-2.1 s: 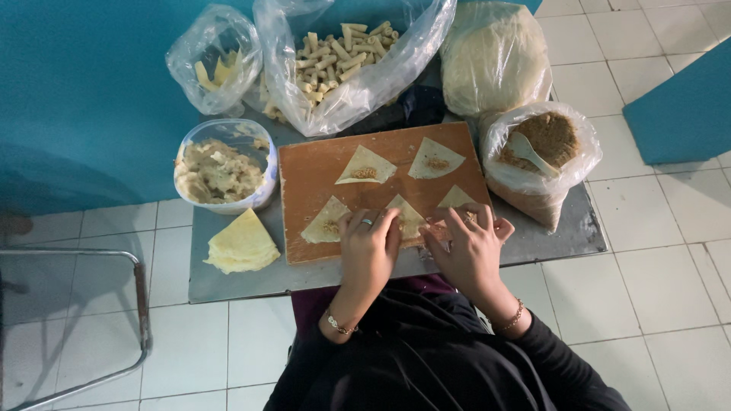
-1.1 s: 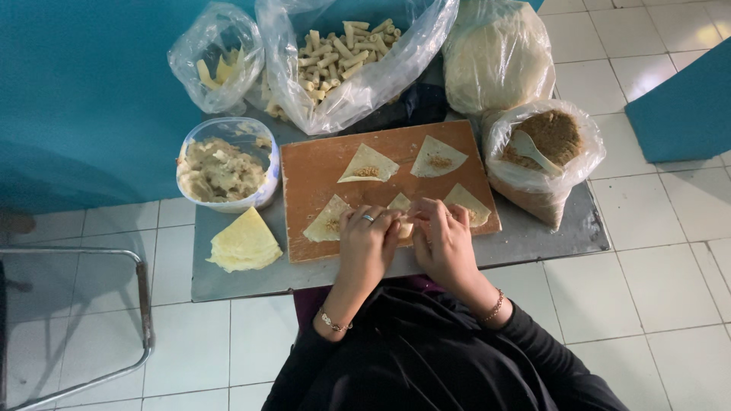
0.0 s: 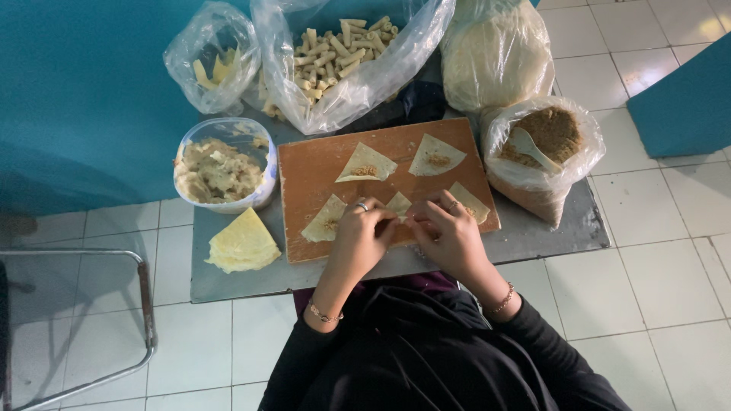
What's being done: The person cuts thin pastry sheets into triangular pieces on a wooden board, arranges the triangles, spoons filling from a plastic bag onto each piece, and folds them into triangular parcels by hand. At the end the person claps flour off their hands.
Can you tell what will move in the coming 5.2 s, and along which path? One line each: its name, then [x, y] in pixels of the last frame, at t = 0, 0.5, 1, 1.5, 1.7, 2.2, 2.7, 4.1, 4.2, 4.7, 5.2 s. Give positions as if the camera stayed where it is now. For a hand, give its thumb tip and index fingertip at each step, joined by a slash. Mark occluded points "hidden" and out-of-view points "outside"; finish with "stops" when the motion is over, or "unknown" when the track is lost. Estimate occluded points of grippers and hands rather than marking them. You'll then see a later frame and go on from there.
filled triangular pastry wrapper: [400, 210] [399, 209] [400, 211] [399, 209] [398, 207] [398, 206] [396, 199] [359, 72] [341, 25] hidden hidden
left hand: [394, 223]/[395, 217] [393, 217]/[392, 209] [396, 231]/[390, 220] [390, 219]/[390, 215] [392, 219]/[387, 215] [388, 219]/[391, 210] [389, 217]/[390, 200] [305, 218]/[301, 210] [306, 222]/[300, 217] [315, 230]/[310, 233] [311, 223]/[313, 208]
right hand: [411, 223]/[411, 214] [406, 224]/[404, 216] [411, 229]/[407, 218] [406, 227]/[405, 218] [403, 222]/[402, 212] [402, 223]/[398, 212] [410, 218]/[397, 202] [360, 79]/[360, 77] [364, 61]/[372, 27] [362, 229]/[369, 215] [357, 226]/[363, 220]

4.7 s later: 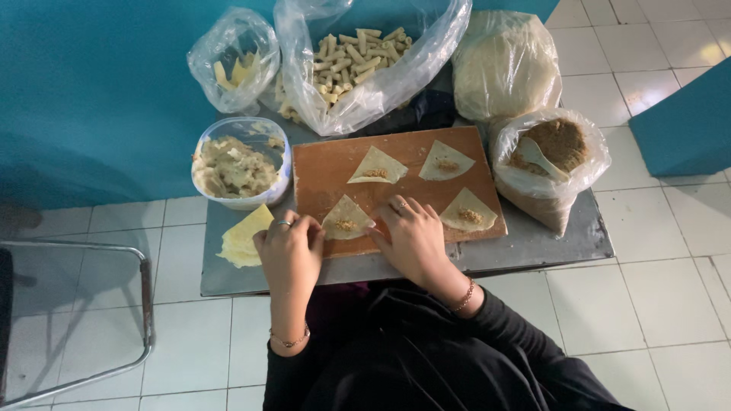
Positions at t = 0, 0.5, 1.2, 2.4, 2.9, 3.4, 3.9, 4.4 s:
left hand: [321, 231]/[316, 234] [318, 224]/[321, 209] [343, 231]/[354, 204] [343, 225]/[340, 219] [341, 227]/[337, 218] [344, 228]/[340, 221] [345, 226]/[342, 222] [343, 224]/[334, 220]
right hand: [369, 232]/[375, 218] [363, 228]/[369, 223] [362, 228]/[367, 222] [357, 229]/[364, 218] [359, 228]/[358, 219] [353, 232]/[350, 222] [356, 225]/[352, 219] [354, 225]/[348, 216]

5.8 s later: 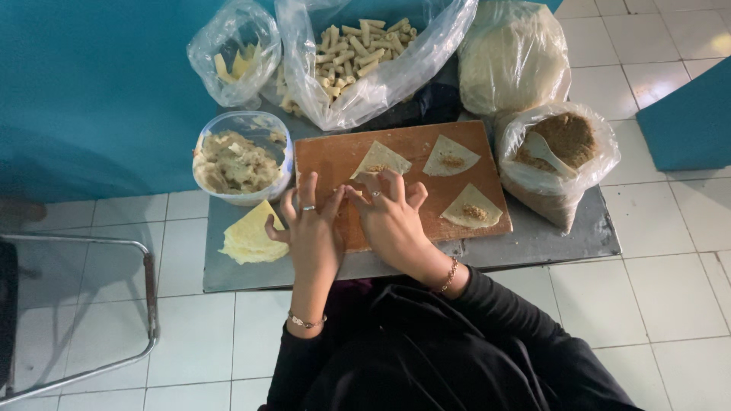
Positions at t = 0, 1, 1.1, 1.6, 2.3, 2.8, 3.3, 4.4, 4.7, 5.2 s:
filled triangular pastry wrapper: [344, 190] [372, 29] hidden hidden hidden hidden hidden hidden hidden hidden
filled triangular pastry wrapper: [473, 210] [473, 210] [473, 210] [473, 210] [483, 209] [489, 206] [489, 203] [482, 199] stops
left hand: [328, 222]/[342, 191] [350, 219]/[354, 198] [371, 216]/[371, 194] [440, 220]/[424, 203] [454, 212]/[463, 191] [466, 216]/[481, 190] [473, 224]/[481, 196] [459, 218]/[459, 209] [463, 213]/[459, 201] [457, 221]/[461, 214]
right hand: [366, 215]/[349, 191] [383, 54]/[383, 10] [400, 65]/[401, 19] [499, 200]/[507, 194] [492, 215]/[497, 199] [492, 216]/[511, 185] [481, 218]/[494, 184] [480, 219]/[476, 209] [477, 215]/[472, 205] [474, 212]/[478, 206]

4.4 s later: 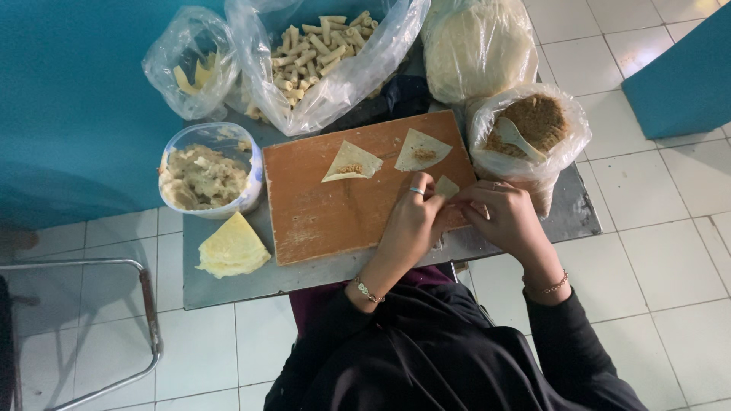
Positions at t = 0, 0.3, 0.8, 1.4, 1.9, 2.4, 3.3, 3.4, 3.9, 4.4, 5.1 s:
filled triangular pastry wrapper: [448, 193] [446, 191] [446, 191] [445, 190] [445, 190] [445, 189] [446, 188] [445, 187] [440, 181] [444, 174] [391, 169]
left hand: [442, 209]/[441, 200] [446, 204]/[441, 191] [441, 212]/[444, 205] [442, 208]/[434, 202] [433, 212]/[440, 199] [433, 213]/[435, 203] [433, 202]/[438, 190] [430, 203]/[438, 179] [428, 200]/[433, 181] [410, 199]/[415, 171] [332, 184]/[326, 164]
right hand: [462, 209]/[457, 198] [459, 205]/[454, 195] [457, 201]/[460, 195] [453, 204]/[453, 196] [459, 202]/[453, 189] [458, 206]/[455, 192] [461, 205]/[453, 190] [461, 201]/[451, 189] [457, 210]/[444, 179] [456, 195]/[444, 168] [400, 168]/[394, 155]

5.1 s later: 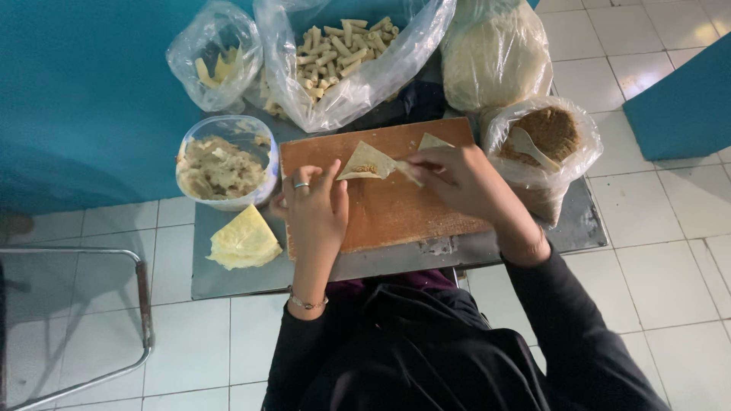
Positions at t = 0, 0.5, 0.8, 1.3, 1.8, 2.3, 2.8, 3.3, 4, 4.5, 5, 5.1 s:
left hand: [342, 184]/[338, 164] [337, 174]/[328, 172] [345, 173]/[332, 180] [347, 174]/[335, 173] [348, 174]/[346, 168] [357, 163]/[360, 146] [355, 177]/[367, 144] [358, 179]/[364, 157] [365, 176]/[361, 167] [361, 162]/[359, 159] [357, 173]/[355, 167] [360, 171]/[353, 165]
right hand: [412, 171]/[407, 159] [327, 39]/[320, 5] [388, 152]/[396, 146] [393, 165]/[400, 163] [391, 164]/[399, 156] [386, 163]/[390, 157] [377, 161]/[378, 141] [381, 171]/[364, 131] [373, 164]/[366, 158] [370, 163]/[368, 157] [365, 170]/[364, 161] [364, 169]/[366, 161]

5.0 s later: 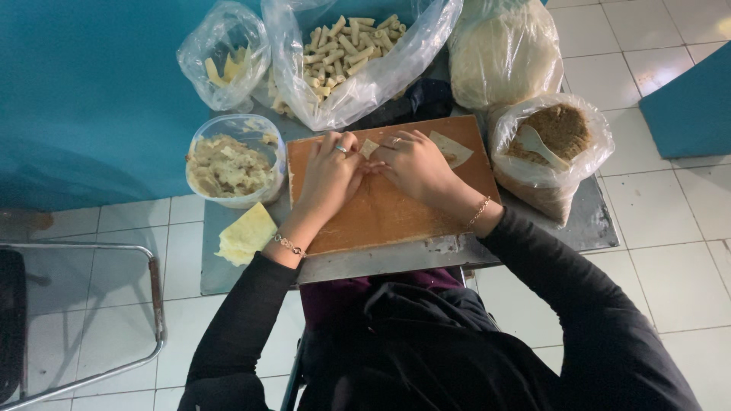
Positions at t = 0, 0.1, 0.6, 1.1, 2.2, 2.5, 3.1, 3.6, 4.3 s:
filled triangular pastry wrapper: [370, 154] [369, 154] [369, 152] [369, 150] [367, 146] [369, 138] [367, 128] [361, 156] hidden
left hand: [364, 171]/[362, 165] [366, 169]/[359, 164] [365, 167]/[358, 160] [364, 160]/[362, 158] [355, 166]/[356, 157] [356, 155]/[356, 147] [351, 161]/[358, 137] [346, 208]/[351, 180] [420, 167]/[406, 161]
right hand: [372, 168]/[370, 159] [371, 167]/[372, 159] [373, 164]/[368, 155] [370, 161]/[371, 153] [375, 157]/[365, 136] [376, 161]/[367, 133] [365, 142]/[355, 122] [366, 154]/[350, 146] [464, 149]/[470, 141]

